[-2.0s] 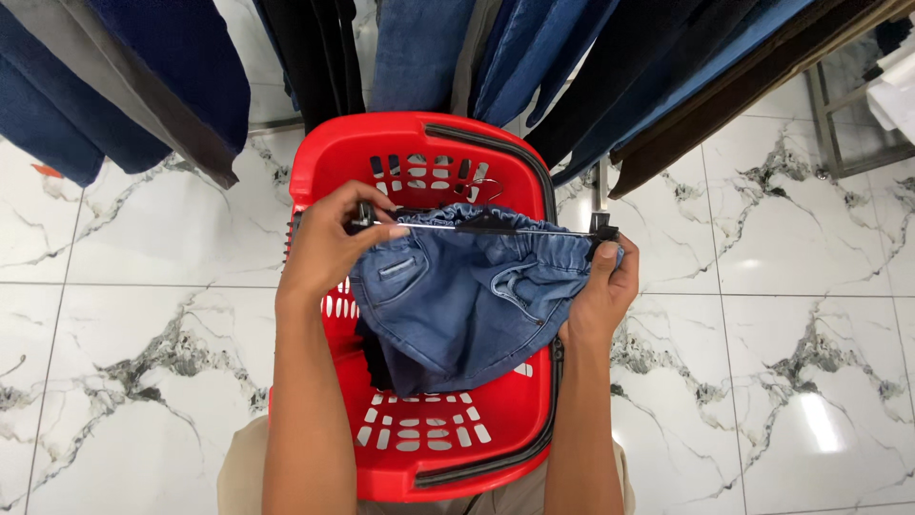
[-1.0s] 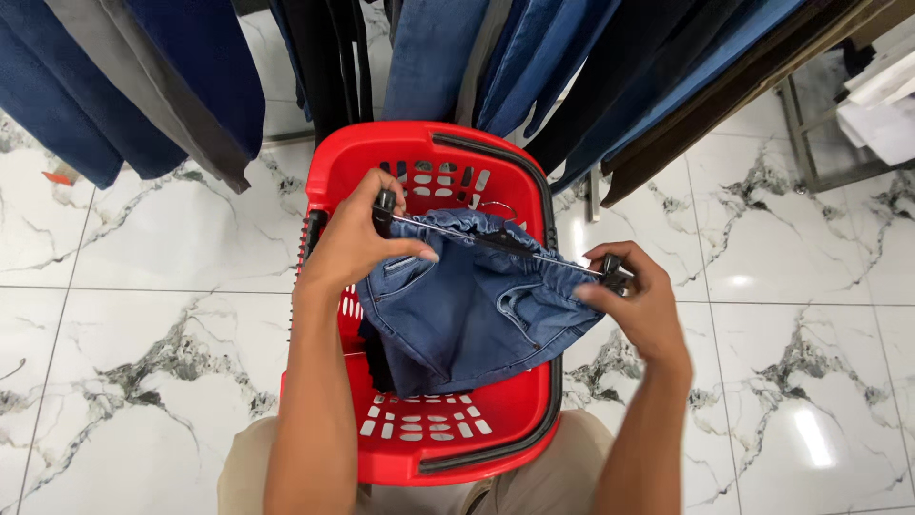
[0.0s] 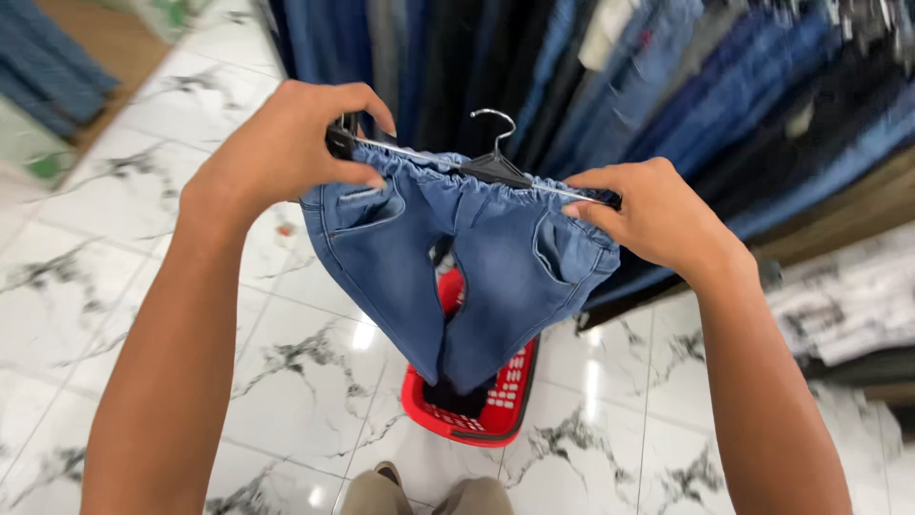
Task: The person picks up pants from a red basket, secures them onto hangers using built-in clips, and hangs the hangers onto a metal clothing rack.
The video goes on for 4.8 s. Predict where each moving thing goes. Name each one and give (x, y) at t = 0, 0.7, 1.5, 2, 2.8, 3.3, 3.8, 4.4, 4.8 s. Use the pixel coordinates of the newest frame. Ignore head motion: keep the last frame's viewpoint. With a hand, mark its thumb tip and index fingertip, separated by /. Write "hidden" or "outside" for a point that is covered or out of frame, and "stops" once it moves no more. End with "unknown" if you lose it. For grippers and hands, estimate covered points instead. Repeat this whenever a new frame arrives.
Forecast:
light blue elastic-waist jeans: (457, 257) (21, 372) (150, 266) (72, 165) (68, 55) outside outside outside outside
black and chrome clip hanger: (493, 169) (90, 283) (170, 243) (109, 140) (169, 40) outside outside outside outside
left hand: (375, 184)/(385, 143) outside (73, 315)/(77, 307) outside outside outside outside outside outside
right hand: (568, 209)/(567, 190) (168, 282)/(168, 252) (208, 211)/(216, 211) (133, 97)/(132, 105) (142, 48)/(148, 64) outside outside outside outside

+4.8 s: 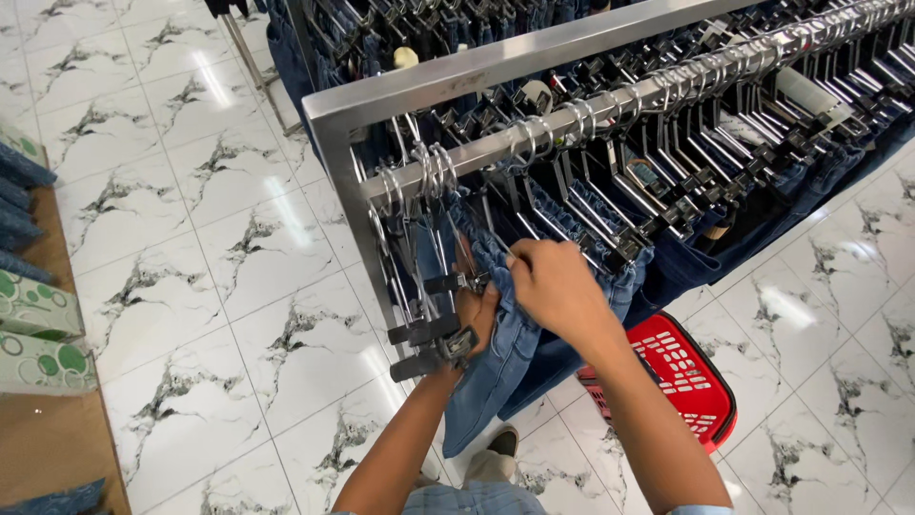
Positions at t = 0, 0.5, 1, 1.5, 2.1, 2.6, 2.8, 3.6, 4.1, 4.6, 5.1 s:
light blue elastic-waist jeans: (497, 343) (505, 313) (513, 309) (513, 309) (527, 298) (538, 254) (541, 252) (497, 293) (522, 293) (502, 293) (490, 277)
black and chrome clip hanger: (493, 215) (487, 213) (487, 213) (487, 213) (495, 221) (522, 192) (525, 194) (544, 182) stops
left hand: (496, 285)/(476, 268) (497, 276)/(464, 241) (366, 379)/(378, 348) (414, 321)/(404, 294) (524, 272)/(475, 238) (562, 224)/(522, 197) (561, 231)/(519, 205) (439, 172)/(424, 154) (475, 173)/(452, 162) (423, 210)/(394, 200) (410, 225)/(373, 219)
right hand: (512, 263)/(506, 265) (537, 145)/(535, 117) (526, 132)/(516, 119) (531, 131)/(526, 124) (559, 115)/(551, 112) (618, 96)/(608, 91) (623, 92)/(612, 87) (584, 324)/(644, 266) (609, 282)/(603, 282) (600, 332)/(602, 330) (581, 330)/(597, 326)

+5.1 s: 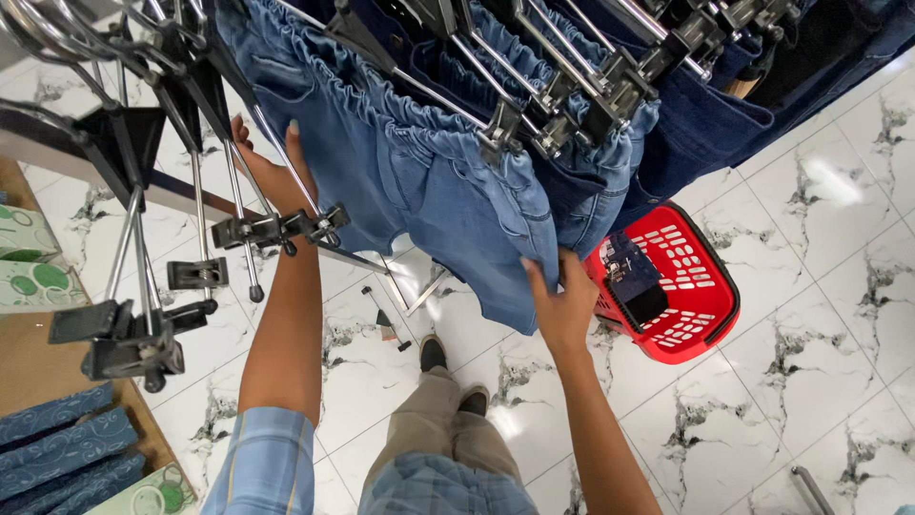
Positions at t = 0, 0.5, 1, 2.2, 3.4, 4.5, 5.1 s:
light blue elastic-waist jeans: (429, 186) (451, 168) (474, 186) (420, 204) (446, 191) (441, 282) (441, 282)
left hand: (300, 123)/(240, 119) (488, 247)/(471, 218) (466, 335)/(468, 316) (336, 272)/(308, 264) (354, 200)/(349, 192) (362, 296)/(353, 282) (373, 329)/(367, 315)
right hand: (525, 260)/(546, 254) (513, 273)/(522, 298) (472, 345)/(478, 333) (365, 174)/(348, 149) (390, 210)/(405, 204) (396, 275)/(403, 273) (384, 329)/(388, 319)

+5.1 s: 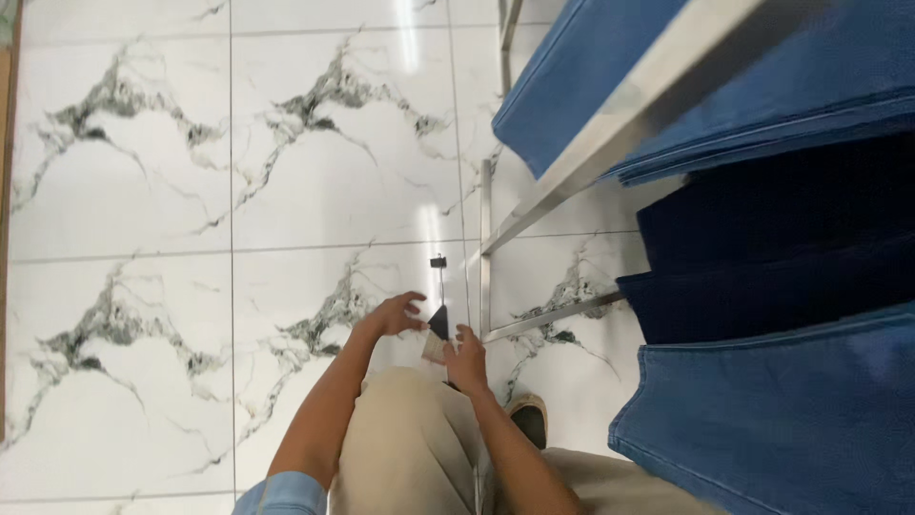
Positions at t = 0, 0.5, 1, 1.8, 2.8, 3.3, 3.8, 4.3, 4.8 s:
black and chrome clip hanger: (440, 322) (438, 328) (427, 325) outside hidden hidden hidden hidden hidden
left hand: (427, 329)/(424, 300) (421, 351)/(428, 318) (398, 335)/(392, 323) outside unknown
right hand: (449, 343)/(459, 328) (439, 339)/(447, 336) (436, 329)/(430, 330) outside unknown

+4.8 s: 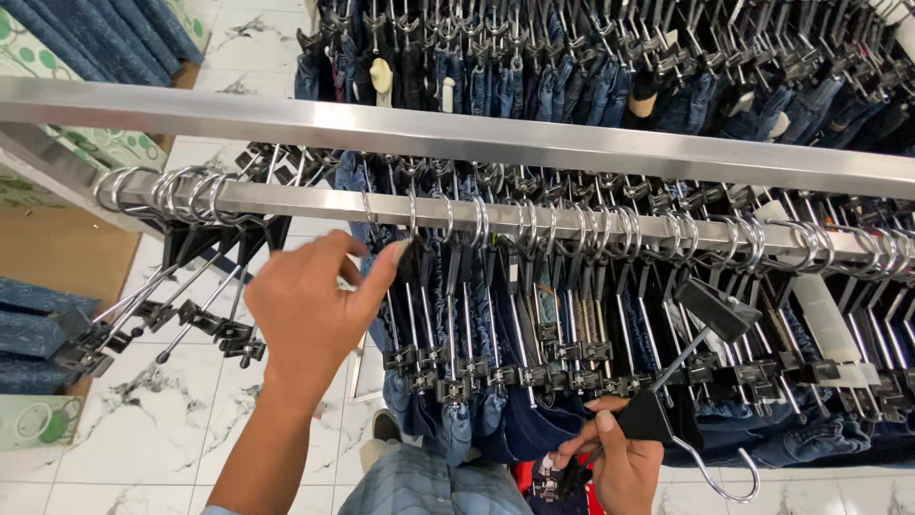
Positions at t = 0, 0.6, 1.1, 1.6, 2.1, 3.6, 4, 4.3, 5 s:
light blue elastic-waist jeans: (393, 351) (374, 360) (376, 311) (376, 311) (376, 311) hidden hidden hidden hidden
black and chrome clip hanger: (383, 279) (389, 307) (352, 276) (352, 276) (352, 276) hidden hidden hidden hidden
black and chrome clip hanger: (643, 415) (650, 456) (424, 468) (364, 418) outside outside outside outside outside
dark blue zip-fly jeans: (558, 486) (558, 486) (558, 486) (558, 486) (558, 486) (571, 493) (562, 496) outside outside
left hand: (400, 243)/(363, 264) (499, 244)/(435, 202) (363, 245)/(344, 180) (213, 217)/(193, 157) (244, 286)/(196, 216) (554, 484)/(564, 456) (539, 495)/(545, 484) outside outside
right hand: (604, 410)/(589, 403) (609, 441)/(599, 420) (380, 475)/(400, 421) (333, 435)/(354, 392) outside/(379, 483) outside outside outside outside

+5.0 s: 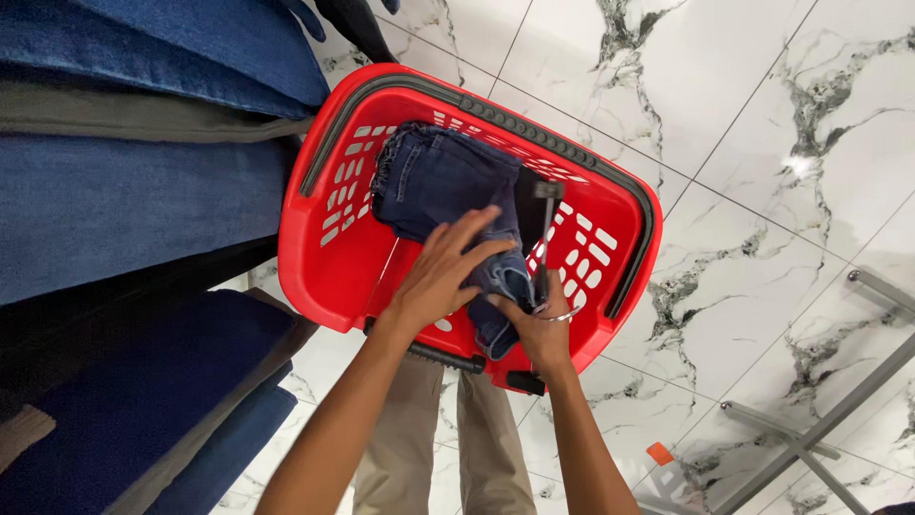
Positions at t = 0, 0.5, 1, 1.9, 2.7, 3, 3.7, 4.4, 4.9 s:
black and chrome clip hanger: (542, 283) (592, 309) (732, 268) (633, 423) outside (829, 202) (637, 223) (619, 285) (634, 315)
dark blue zip-fly jeans: (493, 265) (501, 264) (530, 289) (558, 271) (606, 385) (529, 280) (510, 205) (521, 240) (554, 262)
left hand: (478, 292)/(512, 242) (434, 278)/(440, 260) (495, 438)/(483, 450) (634, 381)/(620, 398) (488, 387)/(412, 358) (509, 232)/(402, 112) (462, 181)/(462, 137) (479, 219)/(486, 176) (518, 264)/(533, 218)
right hand: (485, 299)/(520, 281) (550, 296)/(566, 296) (693, 244)/(704, 280) (607, 391)/(622, 390) (890, 472)/(884, 416) (789, 205)/(831, 206) (633, 250)/(644, 204) (629, 305)/(629, 268) (631, 338)/(649, 299)

